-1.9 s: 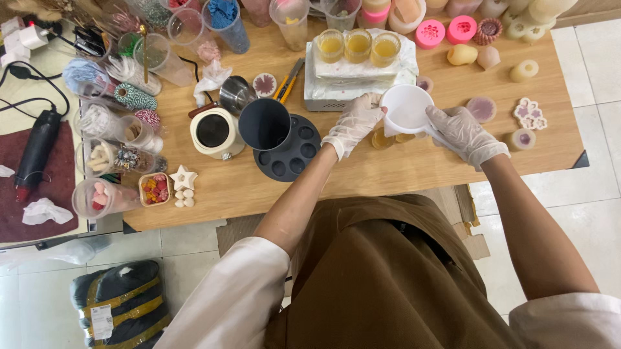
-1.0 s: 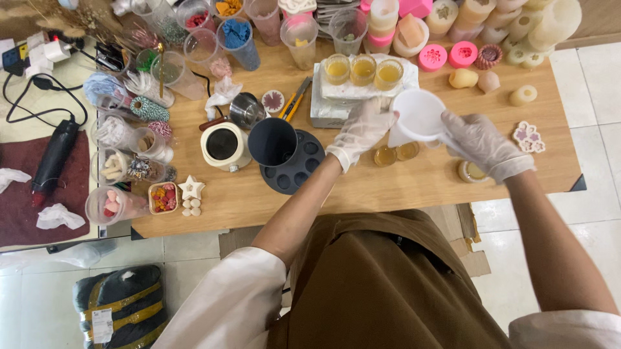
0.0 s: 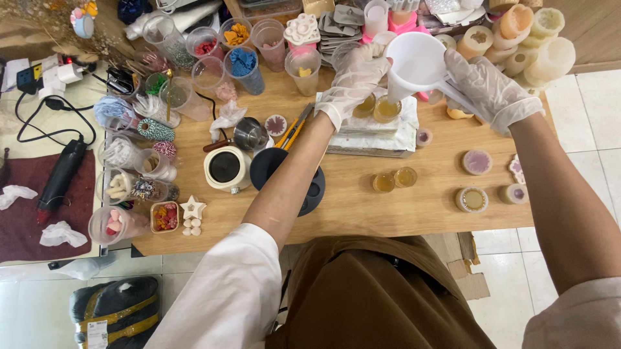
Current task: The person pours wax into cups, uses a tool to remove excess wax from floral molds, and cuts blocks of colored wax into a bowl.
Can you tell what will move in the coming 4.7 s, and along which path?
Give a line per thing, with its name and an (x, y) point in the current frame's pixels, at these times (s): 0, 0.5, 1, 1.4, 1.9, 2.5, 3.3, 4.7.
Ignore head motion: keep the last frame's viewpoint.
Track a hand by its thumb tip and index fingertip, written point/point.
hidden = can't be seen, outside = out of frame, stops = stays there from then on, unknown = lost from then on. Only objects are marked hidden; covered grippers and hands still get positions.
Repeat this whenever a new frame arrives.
white plastic funnel with handle: (416, 63) (416, 67) (420, 63) (424, 65) (433, 68) (443, 77) (377, 86) (270, 162)
left hand: (390, 61)/(393, 52) (394, 61)/(396, 52) (394, 61)/(395, 59) (394, 67)/(395, 59) (382, 67)/(388, 51) (349, 95)/(352, 89) (308, 138)/(313, 124) (293, 193)/(267, 152)
right hand: (446, 56)/(447, 95) (446, 56)/(453, 92) (452, 54)/(448, 86) (451, 60)/(444, 83) (463, 71)/(449, 89) (471, 83)/(462, 109) (413, 96)/(417, 117) (291, 196)/(301, 160)

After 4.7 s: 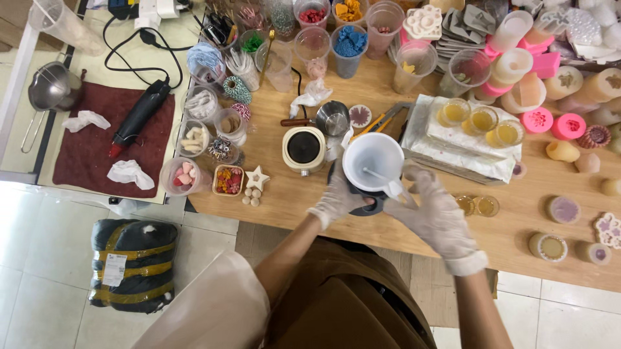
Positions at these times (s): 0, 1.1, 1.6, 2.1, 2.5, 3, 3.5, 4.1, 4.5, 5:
white plastic funnel with handle: (374, 163) (377, 172) (378, 163) (372, 168) (371, 174) (361, 168) (334, 147) (39, 111) outside outside
dark grey funnel stand: (363, 194) (368, 199) (370, 198) (367, 200) (353, 198) (358, 199) (339, 194) (79, 177) outside outside
left hand: (378, 197)/(354, 146) (377, 210)/(357, 145) (387, 189)/(372, 147) (380, 193)/(363, 152) (356, 207)/(335, 166) (343, 208)/(328, 174) (326, 206)/(294, 158) (59, 205)/(24, 188) outside outside
right hand: (389, 204)/(408, 169) (450, 179)/(446, 168) (478, 204)/(465, 201) (406, 208)/(402, 206) (360, 202)/(381, 190) (368, 203)/(375, 191) (356, 193)/(358, 174) (130, 182)/(116, 171) outside outside

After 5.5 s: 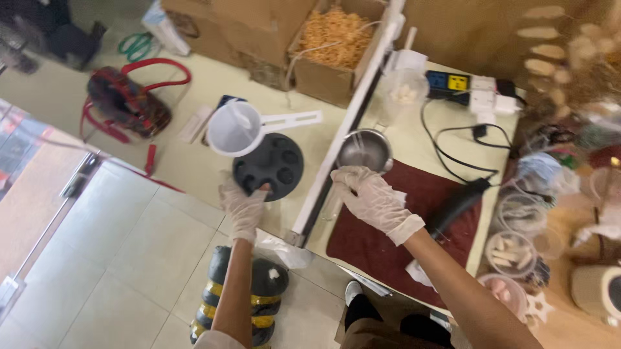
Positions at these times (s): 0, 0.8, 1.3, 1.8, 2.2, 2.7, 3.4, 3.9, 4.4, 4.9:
left hand: (267, 185)/(232, 178) outside outside outside outside outside outside outside outside outside
right hand: (338, 187)/(335, 178) outside outside outside outside outside outside outside outside outside

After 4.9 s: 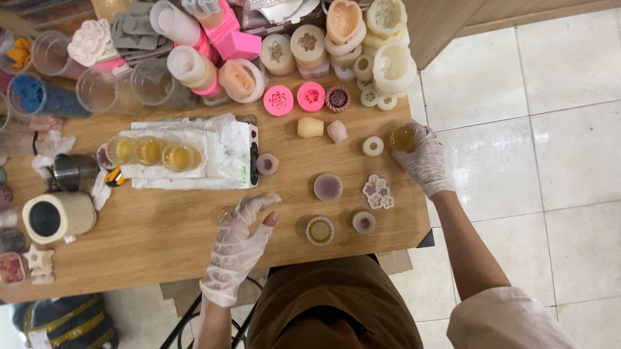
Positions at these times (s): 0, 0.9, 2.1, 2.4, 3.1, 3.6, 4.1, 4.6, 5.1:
small glass cup of yellow wax: (403, 140) (398, 134) (382, 146) stops
small glass cup of yellow wax: (224, 215) (224, 215) (224, 215) (221, 224) (227, 221) (260, 211) (353, 180) (388, 166) (386, 173)
left hand: (276, 216)/(275, 199) (293, 213)/(288, 198) (157, 254)/(152, 241) (134, 262)/(130, 248) (139, 252)/(138, 239) (173, 241)/(174, 228) (231, 221)/(230, 208) (243, 222)/(242, 210) (243, 226)/(240, 212)
right hand: (391, 153)/(407, 123) (392, 149)/(405, 119) (244, 230)/(247, 195) (226, 239)/(223, 200) (230, 234)/(230, 202) (261, 224)/(266, 192) (346, 194)/(361, 164) (378, 177)/(394, 151) (381, 164)/(399, 132)

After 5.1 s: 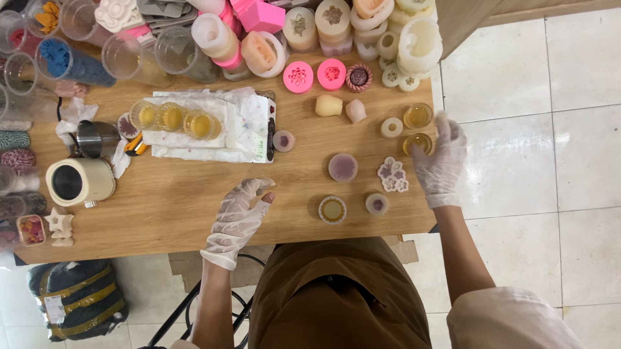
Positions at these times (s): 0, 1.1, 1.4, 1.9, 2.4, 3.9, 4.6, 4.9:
small glass cup of yellow wax: (202, 125) (202, 125) (202, 125) (202, 125) (202, 125) (334, 126) (376, 117) (377, 118)
yellow silicone mold: (329, 106) (332, 111) (333, 113) (310, 107) (322, 102) stops
left hand: (273, 197)/(270, 184) (209, 222)/(208, 210) (220, 219)/(218, 206) (217, 223)/(214, 211) (218, 219)/(215, 209) (256, 205)/(253, 193) (269, 206)/(265, 193) (270, 205)/(265, 191)
right hand: (413, 144)/(437, 111) (324, 122)/(323, 98) (333, 125)/(342, 100) (311, 109)/(320, 103) (222, 150)/(219, 94) (330, 134)/(340, 108) (368, 129)/(383, 100) (368, 133)/(388, 97)

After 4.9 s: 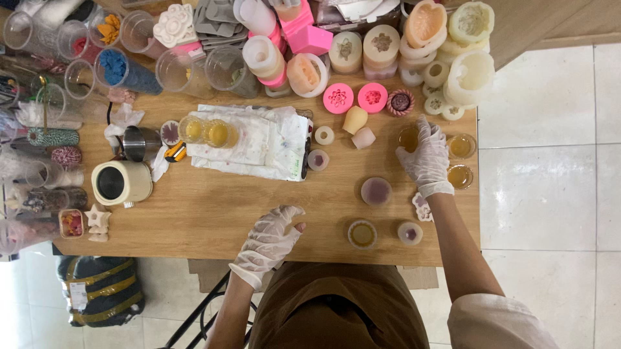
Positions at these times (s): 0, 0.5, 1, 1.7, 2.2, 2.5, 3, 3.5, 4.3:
small glass cup of yellow wax: (220, 134) (220, 134) (220, 134) (216, 140) (230, 142) (285, 152) (389, 162) (406, 166) (407, 156)
left hand: (304, 226)/(298, 210) (275, 230)/(271, 217) (226, 240)/(224, 230) (208, 235)/(208, 222) (217, 235)/(218, 223) (245, 231)/(244, 218) (279, 227)/(278, 211) (283, 230)/(280, 217) (289, 235)/(284, 221)
right hand: (400, 153)/(422, 119) (337, 155)/(340, 150) (223, 159)/(224, 110) (216, 153)/(214, 119) (231, 156)/(230, 124) (281, 164)/(287, 133) (378, 168)/(398, 146) (394, 174)/(418, 152) (395, 165)/(416, 142)

